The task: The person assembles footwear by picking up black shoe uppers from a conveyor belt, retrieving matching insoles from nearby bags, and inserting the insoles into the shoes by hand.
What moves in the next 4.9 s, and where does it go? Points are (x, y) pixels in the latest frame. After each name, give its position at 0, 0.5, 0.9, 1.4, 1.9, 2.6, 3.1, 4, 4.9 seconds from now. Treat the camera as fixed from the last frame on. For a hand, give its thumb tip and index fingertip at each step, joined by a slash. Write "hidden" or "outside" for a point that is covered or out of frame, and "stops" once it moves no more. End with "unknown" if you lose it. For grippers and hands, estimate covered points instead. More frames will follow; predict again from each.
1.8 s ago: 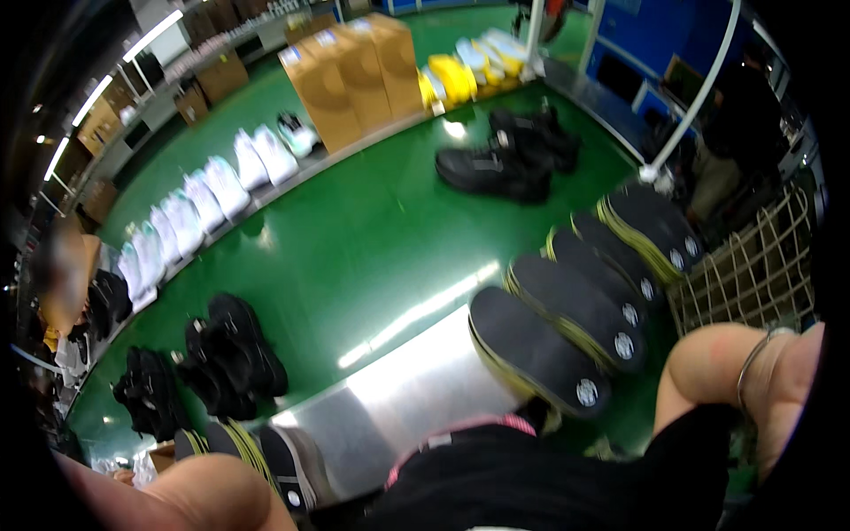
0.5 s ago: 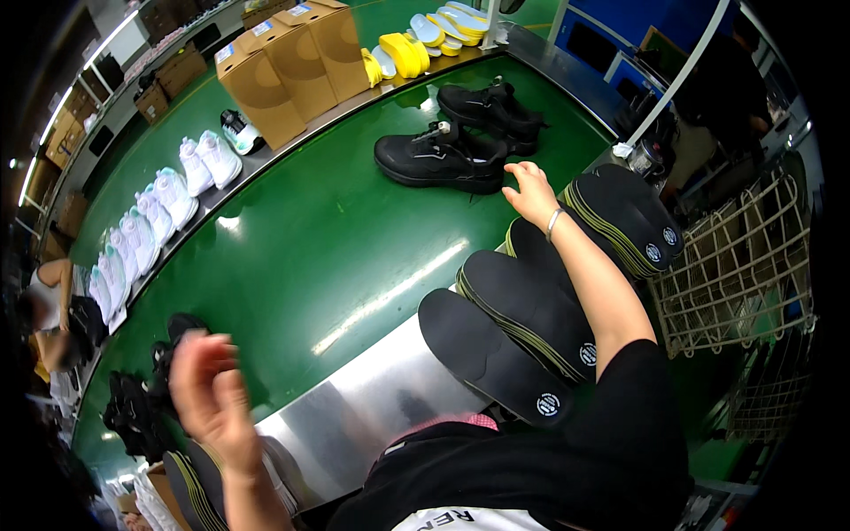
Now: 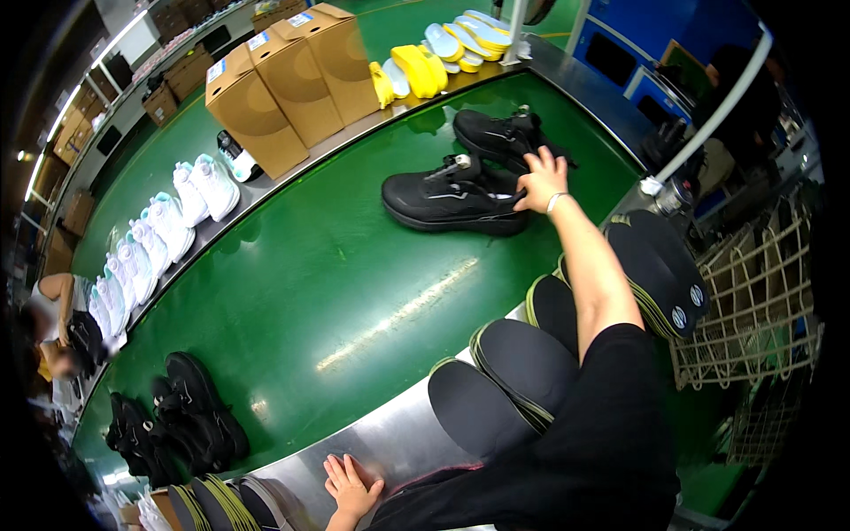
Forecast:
black sneaker: (454, 202) (460, 180) (390, 228) (303, 489) (302, 490) (299, 502) (317, 484) (310, 480) (310, 480)
black sneaker: (510, 141) (503, 143) (431, 172) (296, 486) outside outside outside outside (375, 476)
left hand: (385, 485)/(344, 458) (394, 486)/(352, 462) (387, 468)/(354, 445) (352, 474)/(307, 459) (316, 490)/(300, 471) (332, 478)/(302, 462) (303, 443)/(302, 428) (334, 501)/(308, 492) (368, 431)/(347, 401)
right hand: (522, 214)/(522, 194) (521, 196)/(530, 180) (439, 200)/(447, 195) (382, 500)/(381, 478) (365, 498)/(351, 484) (303, 453)/(313, 441) (309, 439)/(312, 437) (403, 453)/(390, 419) (386, 426)/(379, 419)

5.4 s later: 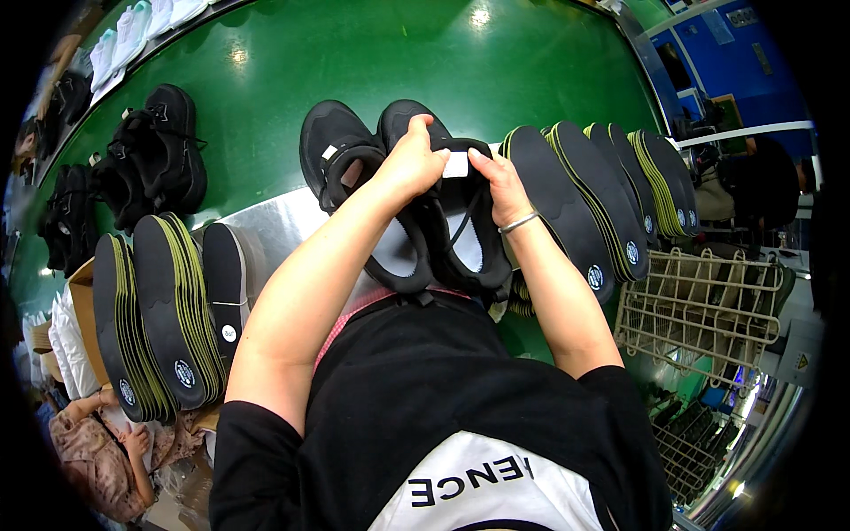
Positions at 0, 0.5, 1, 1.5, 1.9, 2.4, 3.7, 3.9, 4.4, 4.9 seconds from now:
black sneaker: (359, 190) (359, 190) (359, 190) (359, 190) (359, 190) (359, 190) (335, 198) (339, 210) stops
black sneaker: (449, 199) (453, 168) stops
black insole with yellow-green edge: (113, 325) (113, 325) (113, 325) (60, 322) (286, 196) (357, 203) (411, 234) (387, 245) (372, 230) (372, 213)
left hand: (445, 153)/(426, 121) (319, 233)/(289, 190) (134, 359)/(108, 357) (81, 364)/(77, 347) (326, 257)/(302, 222) (380, 287)/(365, 193) (321, 181)/(317, 172) (324, 186)/(320, 173) (331, 182)/(326, 176) (332, 182)/(329, 175)
right hand: (473, 150)/(456, 150) (494, 236)/(487, 218) (557, 162)/(544, 168) (488, 227)/(497, 195) (526, 187)/(533, 169) (417, 285)/(430, 252) (358, 251)/(367, 234) (411, 299)/(428, 261) (394, 253)/(401, 245) (392, 249)/(393, 241)

